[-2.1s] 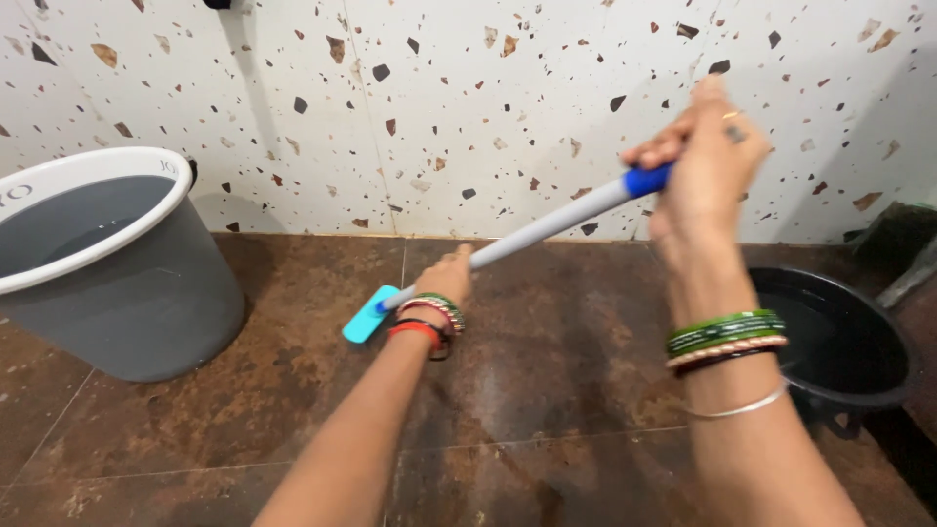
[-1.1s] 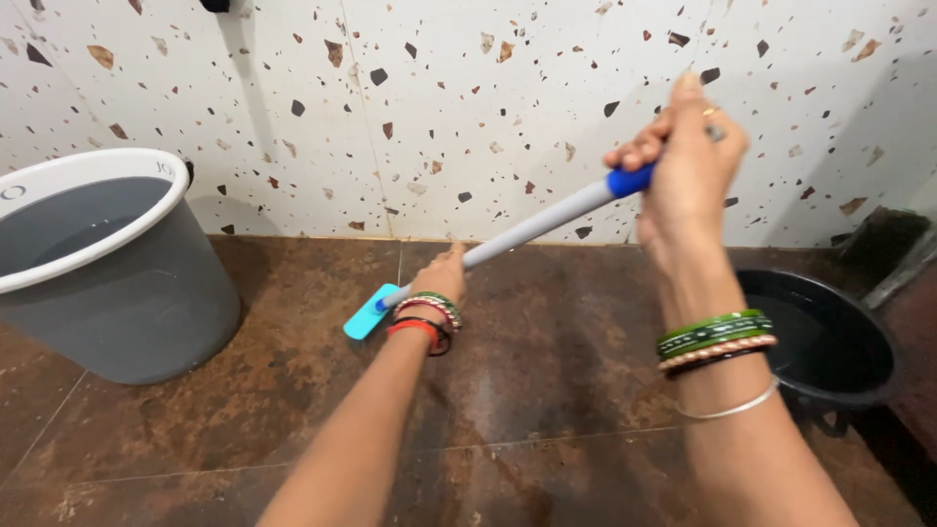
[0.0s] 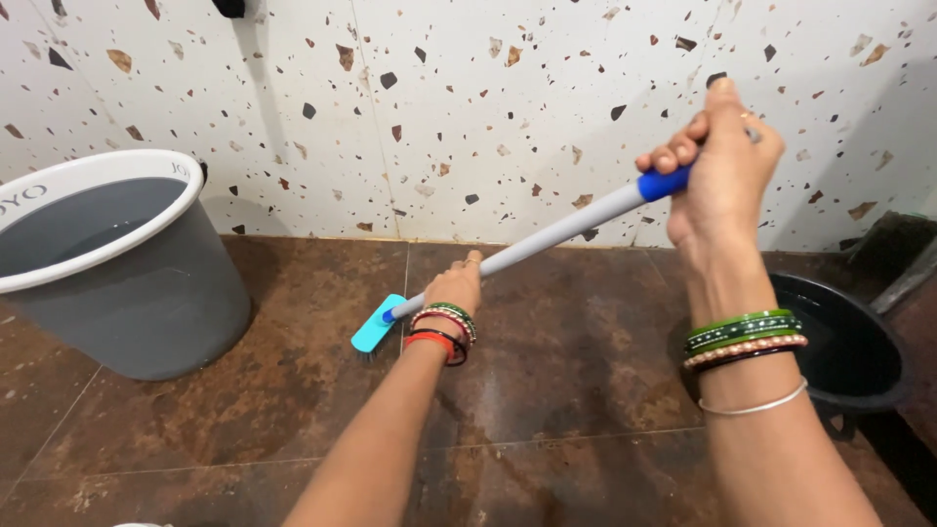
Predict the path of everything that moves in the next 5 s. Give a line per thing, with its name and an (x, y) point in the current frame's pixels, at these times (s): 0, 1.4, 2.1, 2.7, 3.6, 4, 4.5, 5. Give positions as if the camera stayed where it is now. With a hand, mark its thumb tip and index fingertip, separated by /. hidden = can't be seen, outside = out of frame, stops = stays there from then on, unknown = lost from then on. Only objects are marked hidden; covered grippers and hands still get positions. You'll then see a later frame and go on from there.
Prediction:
long-handled floor brush with turquoise head: (512, 255) (429, 255) (434, 246) (380, 273) (325, 280) (355, 311) (365, 280) (453, 313)
left hand: (476, 280)/(472, 264) (405, 285)/(397, 263) (437, 277)/(414, 245) (404, 285)/(393, 260) (360, 307)/(368, 279) (352, 313)/(358, 297) (395, 307)/(403, 287) (438, 319)/(442, 308)
right hand: (723, 79)/(696, 129) (546, 104)/(528, 164) (483, 221)/(471, 212) (373, 274)/(382, 268) (302, 325)/(320, 309) (282, 332)/(304, 319) (342, 335)/(355, 317) (398, 339)/(422, 332)

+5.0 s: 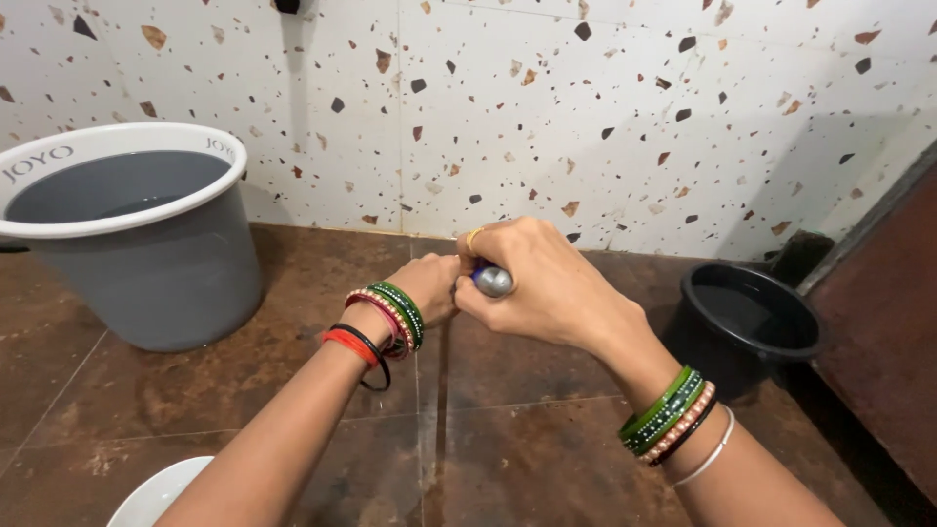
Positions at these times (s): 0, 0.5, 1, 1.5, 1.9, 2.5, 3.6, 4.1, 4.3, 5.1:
long-handled floor brush with turquoise head: (489, 278) (470, 256) (501, 297) (534, 266) (510, 262) (536, 259) (486, 257) (479, 258) (517, 269) (441, 293)
left hand: (460, 291)/(461, 283) (467, 295)/(469, 282) (486, 300)/(482, 298) (519, 300)/(529, 278) (500, 304)/(512, 287) (528, 294)/(541, 278) (480, 291)/(492, 276) (468, 275)/(475, 247) (501, 284)/(502, 257) (439, 308)/(431, 294)
right hand: (471, 284)/(487, 281) (475, 301)/(481, 293) (508, 304)/(511, 296) (503, 321)/(509, 314) (494, 320)/(497, 313) (525, 314)/(531, 311) (479, 310)/(486, 312) (527, 253)/(539, 235) (625, 220)/(640, 217) (568, 210)/(584, 203)

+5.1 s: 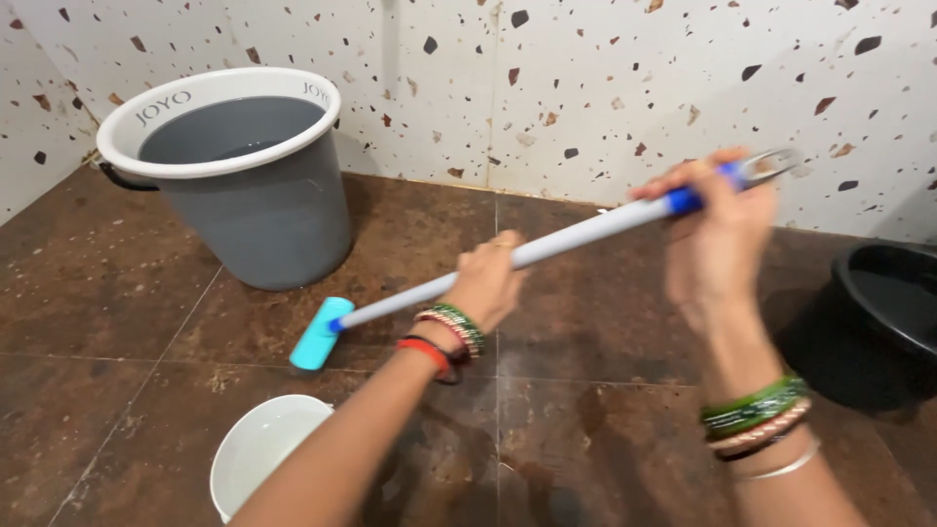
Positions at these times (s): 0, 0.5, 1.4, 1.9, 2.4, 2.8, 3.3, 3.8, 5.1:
long-handled floor brush with turquoise head: (530, 253) (443, 267) (444, 259) (623, 214) (491, 248) (504, 249) (489, 257) (472, 221) (521, 215)
left hand: (524, 269)/(516, 254) (428, 283)/(426, 264) (433, 271)/(435, 252) (620, 240)/(609, 208) (479, 258)/(473, 235) (498, 263)/(497, 242) (483, 271)/(480, 246) (499, 254)/(501, 231) (510, 252)/(502, 229)
right hand: (700, 163)/(724, 155) (571, 200)/(589, 195) (563, 221)/(582, 202) (830, 83)/(871, 62) (555, 255)/(559, 243) (566, 266)/(550, 266) (522, 291)/(507, 289) (516, 273)/(510, 271) (566, 271)/(554, 265)

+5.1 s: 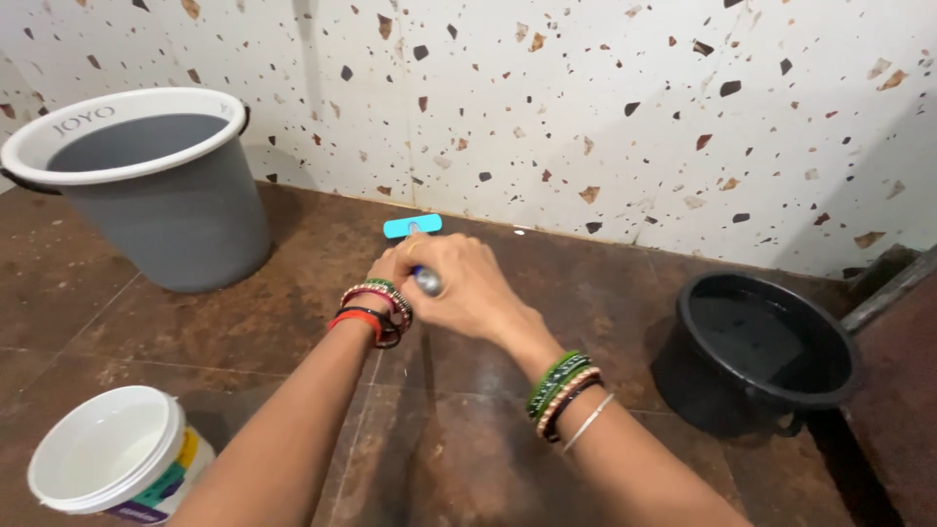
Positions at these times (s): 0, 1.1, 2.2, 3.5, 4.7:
long-handled floor brush with turquoise head: (416, 234) (309, 267) (309, 279) (615, 459) (695, 449)
left hand: (428, 269)/(424, 248) (372, 309)/(380, 279) (383, 307)/(387, 297) (675, 513)/(681, 485) (682, 478)/(688, 455)
right hand: (411, 283)/(404, 277) (318, 331)/(311, 327) (284, 354)/(280, 345) outside outside

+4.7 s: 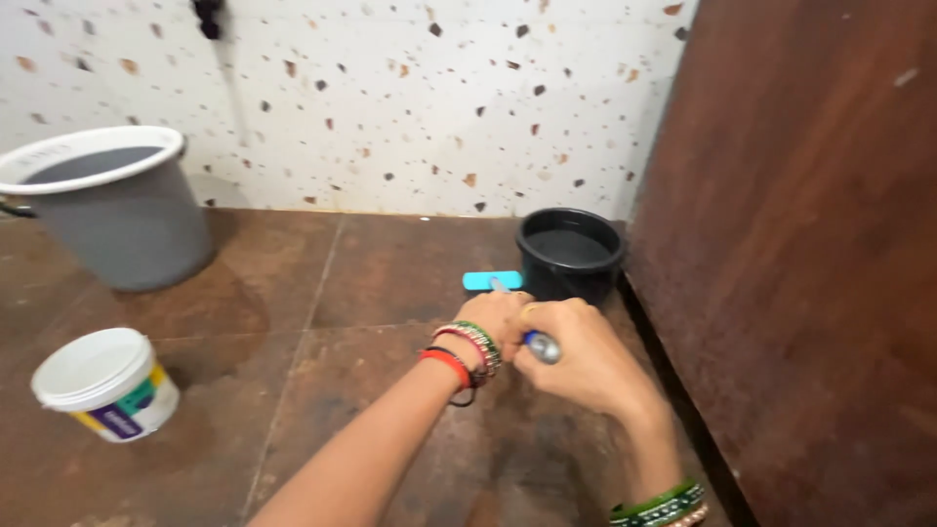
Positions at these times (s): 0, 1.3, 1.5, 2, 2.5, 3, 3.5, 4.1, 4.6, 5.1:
long-handled floor brush with turquoise head: (499, 287) (302, 323) (207, 363) (132, 377) outside outside outside outside outside outside
small white paint bucket with colorful label: (107, 385) (107, 385) (107, 385) (90, 390) outside outside outside outside stops
left hand: (518, 331)/(522, 318) (361, 359)/(363, 320) (308, 385)/(299, 342) (232, 385)/(231, 374) (147, 426)/(141, 408) outside outside outside (64, 436)/(62, 419) (50, 444)/(57, 413)
right hand: (523, 352)/(512, 345) (332, 388)/(319, 389) (269, 420)/(262, 424) (171, 459)/(169, 458) (48, 495)/(44, 498) outside outside outside outside outside

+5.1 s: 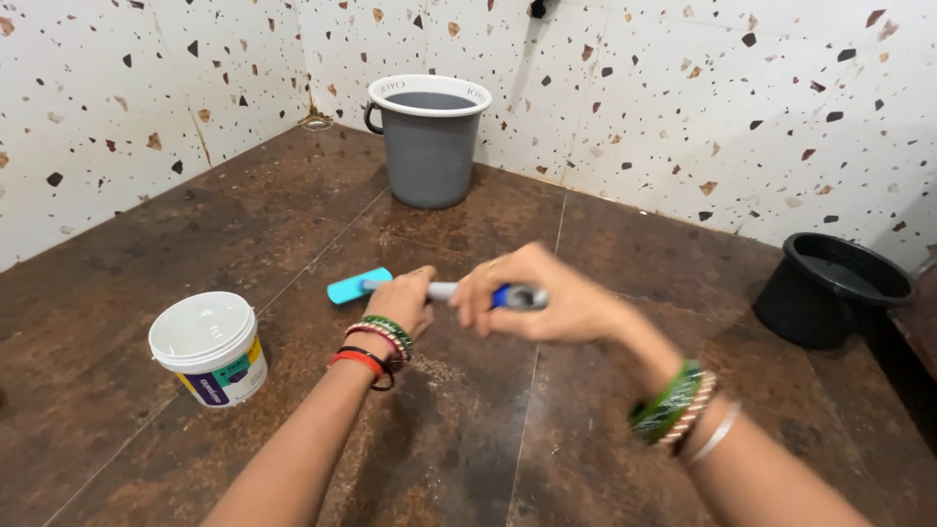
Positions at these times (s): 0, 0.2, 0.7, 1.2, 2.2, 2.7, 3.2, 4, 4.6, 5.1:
long-handled floor brush with turquoise head: (441, 291) (502, 277) (461, 289) (544, 273) (476, 288) (533, 259) (478, 282) (420, 282) (476, 292) (508, 282)
left hand: (424, 302)/(430, 283) (479, 293)/(481, 278) (454, 303)/(457, 283) (525, 290)/(522, 277) (472, 298)/(471, 278) (495, 297)/(487, 288) (476, 287)/(474, 277) (431, 281)/(424, 255) (467, 289)/(469, 268) (485, 280)/(487, 264)
right hand: (491, 319)/(486, 330) (570, 291)/(569, 296) (502, 331)/(496, 336) (610, 278)/(596, 284) (488, 321)/(482, 327) (520, 291)/(515, 303) (489, 312)/(480, 310) (445, 314)/(442, 305) (492, 326)/(481, 316) (513, 311)/(499, 302)

